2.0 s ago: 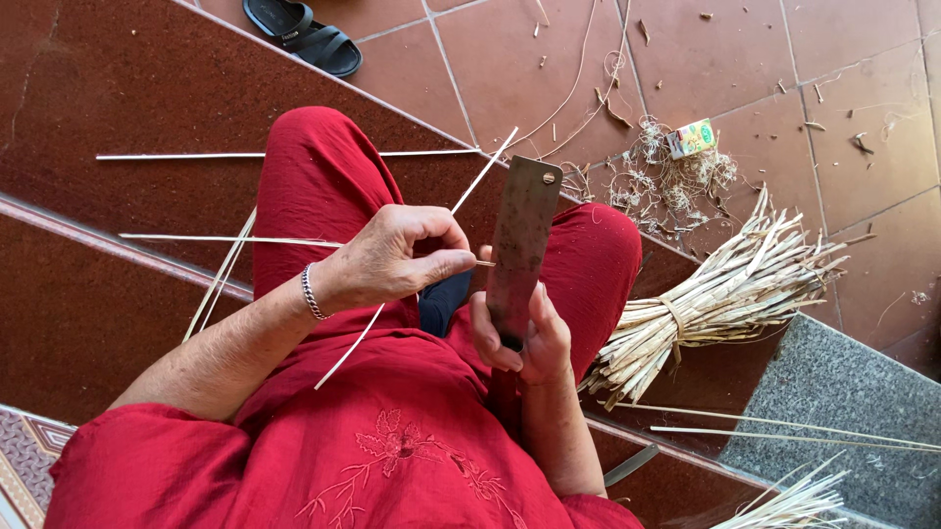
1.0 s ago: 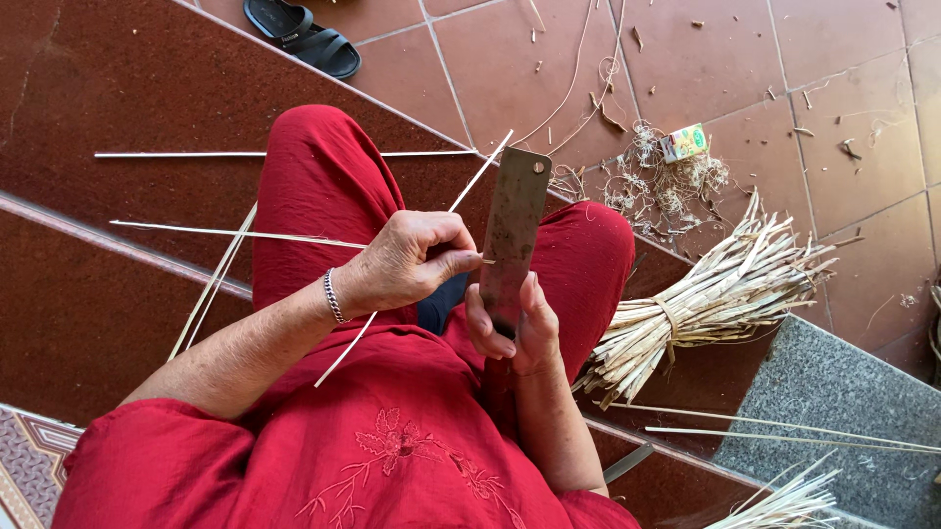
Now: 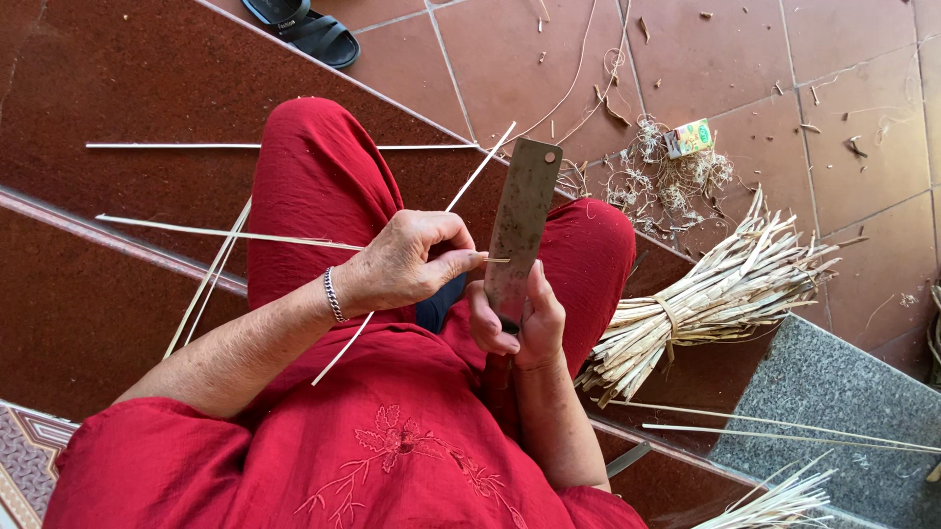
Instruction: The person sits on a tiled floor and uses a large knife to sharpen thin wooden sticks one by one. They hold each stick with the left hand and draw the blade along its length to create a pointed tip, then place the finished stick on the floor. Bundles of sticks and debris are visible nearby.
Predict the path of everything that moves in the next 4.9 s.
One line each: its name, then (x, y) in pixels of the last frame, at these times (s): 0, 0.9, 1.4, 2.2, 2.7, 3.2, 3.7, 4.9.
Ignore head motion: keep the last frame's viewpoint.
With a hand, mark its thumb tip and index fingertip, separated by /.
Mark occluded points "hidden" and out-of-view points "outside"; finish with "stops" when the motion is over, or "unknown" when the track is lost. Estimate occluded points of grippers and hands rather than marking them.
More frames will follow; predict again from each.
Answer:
large knife with wooden handle: (513, 267) (514, 263) (514, 264) (513, 261) (505, 264) (508, 267) (504, 267) (513, 228)
thin pale wooden strip: (301, 241) (318, 248) (313, 248) (318, 247) (306, 242) (302, 236) (290, 232) (266, 218)
left hand: (479, 259)/(467, 258) (468, 254)/(464, 252) (474, 257)/(465, 262) (474, 248)/(466, 255) (470, 250)/(460, 256) (471, 253)/(461, 260) (469, 255)/(460, 259) (511, 233)/(504, 226)
right hand: (548, 260)/(478, 267) (549, 255)/(479, 245) (546, 253)/(481, 254) (546, 252)/(481, 246) (537, 254)/(475, 248) (539, 255)/(478, 250) (535, 256)/(475, 254) (545, 220)/(501, 261)

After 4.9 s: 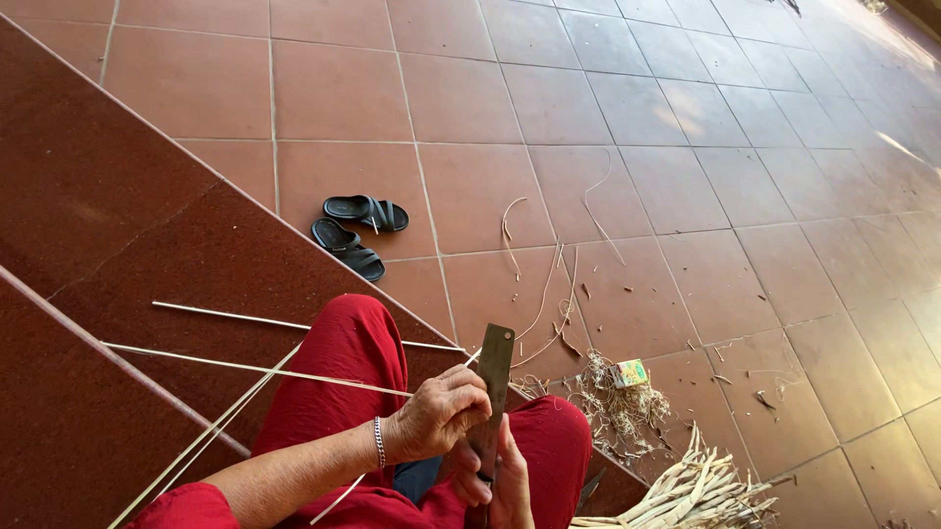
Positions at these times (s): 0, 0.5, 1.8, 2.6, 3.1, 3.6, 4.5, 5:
large knife with wooden handle: (487, 419) (482, 429) (475, 408) outside outside (554, 404) (558, 397) (498, 381)
thin pale wooden strip: (294, 375) (304, 377) (335, 372) (283, 512) (326, 500) (349, 441) (368, 385) (397, 373)
left hand: (487, 418)/(483, 410) (433, 393)/(434, 395) (422, 390)/(424, 369) outside outside/(382, 524) (430, 478)/(428, 461) (411, 398)/(415, 363) (410, 388)/(414, 371)
right hand: (514, 415)/(474, 448) (511, 415)/(469, 404) (508, 396)/(450, 381) outside outside (571, 440)/(501, 391) (584, 410)/(501, 351) (529, 388)/(468, 373)

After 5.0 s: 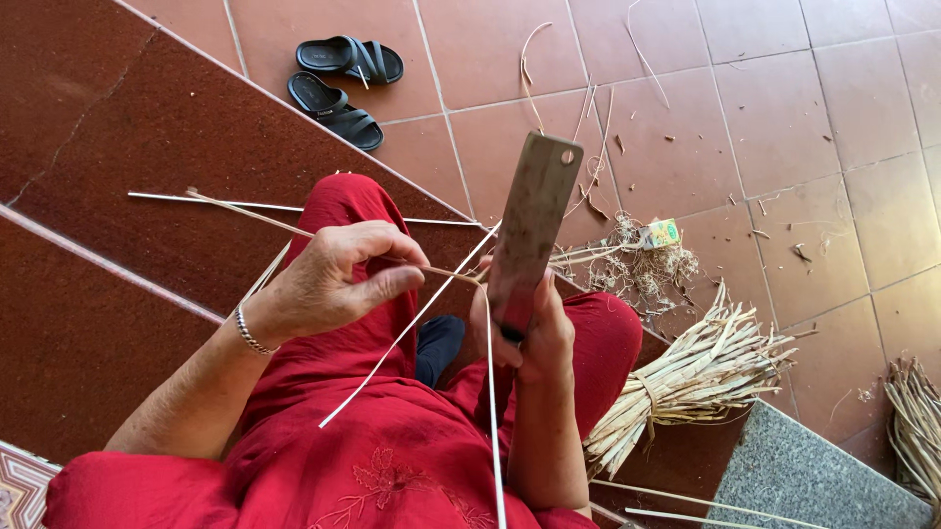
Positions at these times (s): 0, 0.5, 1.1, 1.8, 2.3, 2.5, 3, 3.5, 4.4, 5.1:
large knife with wooden handle: (520, 264) (498, 244) (503, 225) (482, 230) (480, 225) (481, 222) (481, 213) (484, 215) (518, 239) (508, 240)
thin pale wooden strip: (404, 264) (421, 256) (424, 231) (418, 202) (429, 199) (429, 197) (432, 199) (462, 187) (500, 228) (501, 224)
left hand: (420, 281)/(423, 261) (441, 267)/(441, 265) (431, 238)/(434, 237) (437, 205)/(441, 203) (460, 196)/(466, 196) (460, 198)/(464, 199) (448, 197)/(452, 196) (475, 182)/(454, 184) (516, 230)/(516, 233) (510, 223)/(483, 223)
right hand: (556, 271)/(486, 257) (527, 223)/(475, 218) (523, 191)/(486, 182) (510, 202)/(451, 194) (500, 172)/(446, 164) (495, 168)/(449, 160) (501, 160)/(462, 155) (505, 183)/(460, 173) (530, 196)/(494, 203) (524, 208)/(478, 202)

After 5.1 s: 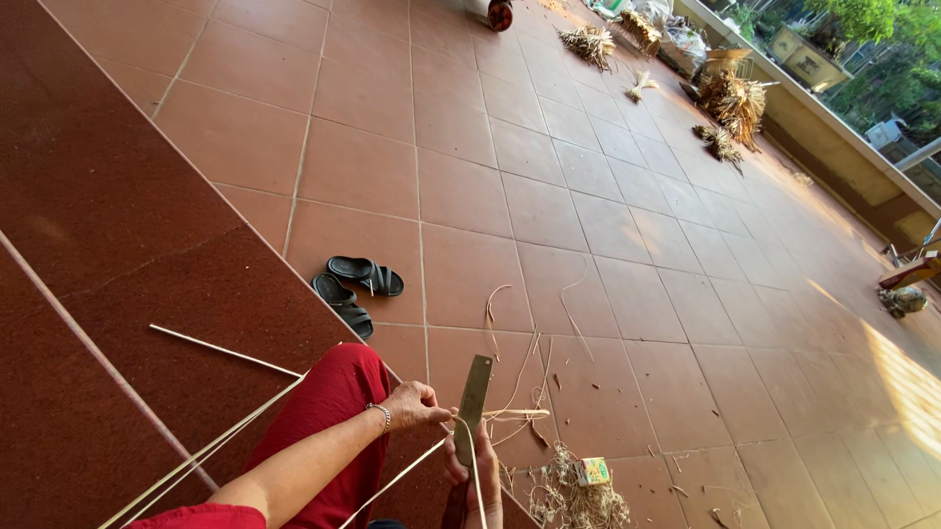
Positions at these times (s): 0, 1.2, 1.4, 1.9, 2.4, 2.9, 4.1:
large knife with wooden handle: (466, 433) (456, 443) (453, 436) (476, 444) (491, 463) (428, 448) (452, 434)
thin pale wooden strip: (463, 417) (479, 448) (479, 450) (467, 454) (453, 387) (459, 395) (423, 402)
left hand: (471, 417)/(447, 414) (450, 440)/(459, 441) (450, 450)/(459, 452) (462, 436)/(459, 433) (455, 400)/(453, 398) (419, 414)/(427, 411) (258, 405)/(259, 413)
right hand: (484, 406)/(447, 395) (466, 408)/(436, 425) (466, 409)/(434, 418) (488, 412)/(467, 403) (529, 421)/(496, 408) (424, 426)/(429, 394) (454, 425)/(465, 400)

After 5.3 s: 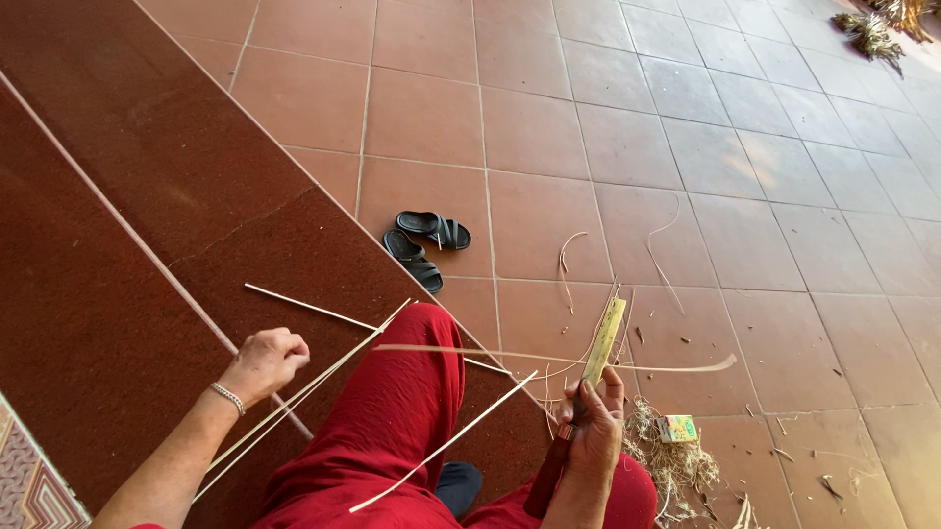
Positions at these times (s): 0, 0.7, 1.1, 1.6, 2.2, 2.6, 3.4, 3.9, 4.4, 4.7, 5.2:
large knife with wooden handle: (584, 394) (540, 387) (512, 391) (485, 383) (557, 405) (480, 391) (498, 383) (522, 385) (569, 396) (614, 413) (610, 432)
thin pale wooden strip: (559, 360) (522, 342) (245, 229) (437, 322) (508, 339) (493, 352) (474, 369) (451, 374) (385, 367) (244, 331) (248, 394)
left hand: (323, 348)/(316, 352) (436, 372)/(430, 368) (348, 259)/(353, 263) (418, 319)/(433, 317) (435, 337)/(442, 327) (443, 363)/(454, 354) (413, 382)/(422, 389) (379, 383)/(388, 391) (327, 377)/(340, 380) (280, 309)/(290, 305) (314, 370)/(320, 372)
right hand: (587, 383)/(600, 366) (548, 370)/(556, 335) (522, 374)/(516, 336) (491, 372)/(495, 335) (576, 385)/(578, 343) (489, 381)/(486, 347) (507, 377)/(510, 356) (531, 380)/(539, 362) (583, 382)/(587, 368) (635, 400)/(634, 385) (623, 407)/(624, 396)

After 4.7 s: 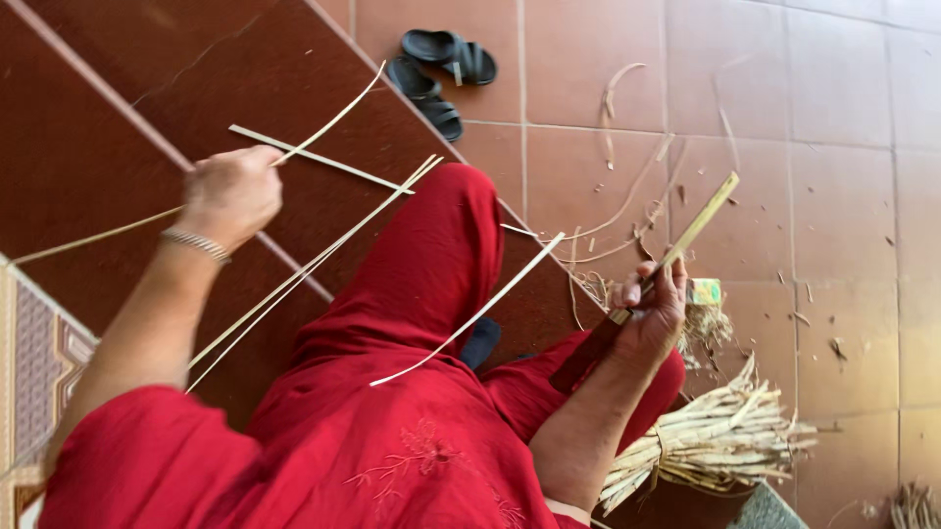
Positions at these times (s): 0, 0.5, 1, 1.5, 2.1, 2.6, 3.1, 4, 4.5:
large knife with wooden handle: (647, 282) (637, 299) (613, 288) (610, 285) (631, 293) (667, 331) (578, 305) (530, 279) (516, 275)
thin pale wooden strip: (221, 188) (241, 256) (253, 281) (58, 258) (104, 203) (247, 238) stops
thin pale wooden strip: (473, 319) (473, 319) (473, 319) (473, 319) (473, 319) (469, 325) (466, 264) (487, 265) (519, 249)
thin pale wooden strip: (306, 267) (306, 267) (236, 308) (70, 266) (129, 197) (274, 201) stops
thin pale wooden strip: (309, 273) (309, 273) (212, 301) (57, 265) (142, 212) (173, 202) stops
left hand: (272, 159)/(283, 154) (324, 228)/(331, 230) (345, 251)/(347, 252) (113, 199)/(107, 202) (170, 175)/(151, 169) (487, 329)/(490, 317) (487, 247)/(498, 247) (444, 269)/(449, 271) (471, 255)/(475, 247)
right hand: (674, 270)/(676, 254) (657, 276)/(659, 264) (629, 262)/(631, 248) (624, 258)/(628, 244) (652, 270)/(651, 259) (700, 322)/(694, 304) (599, 282)/(597, 259) (542, 268)/(541, 262) (529, 269)/(532, 242)

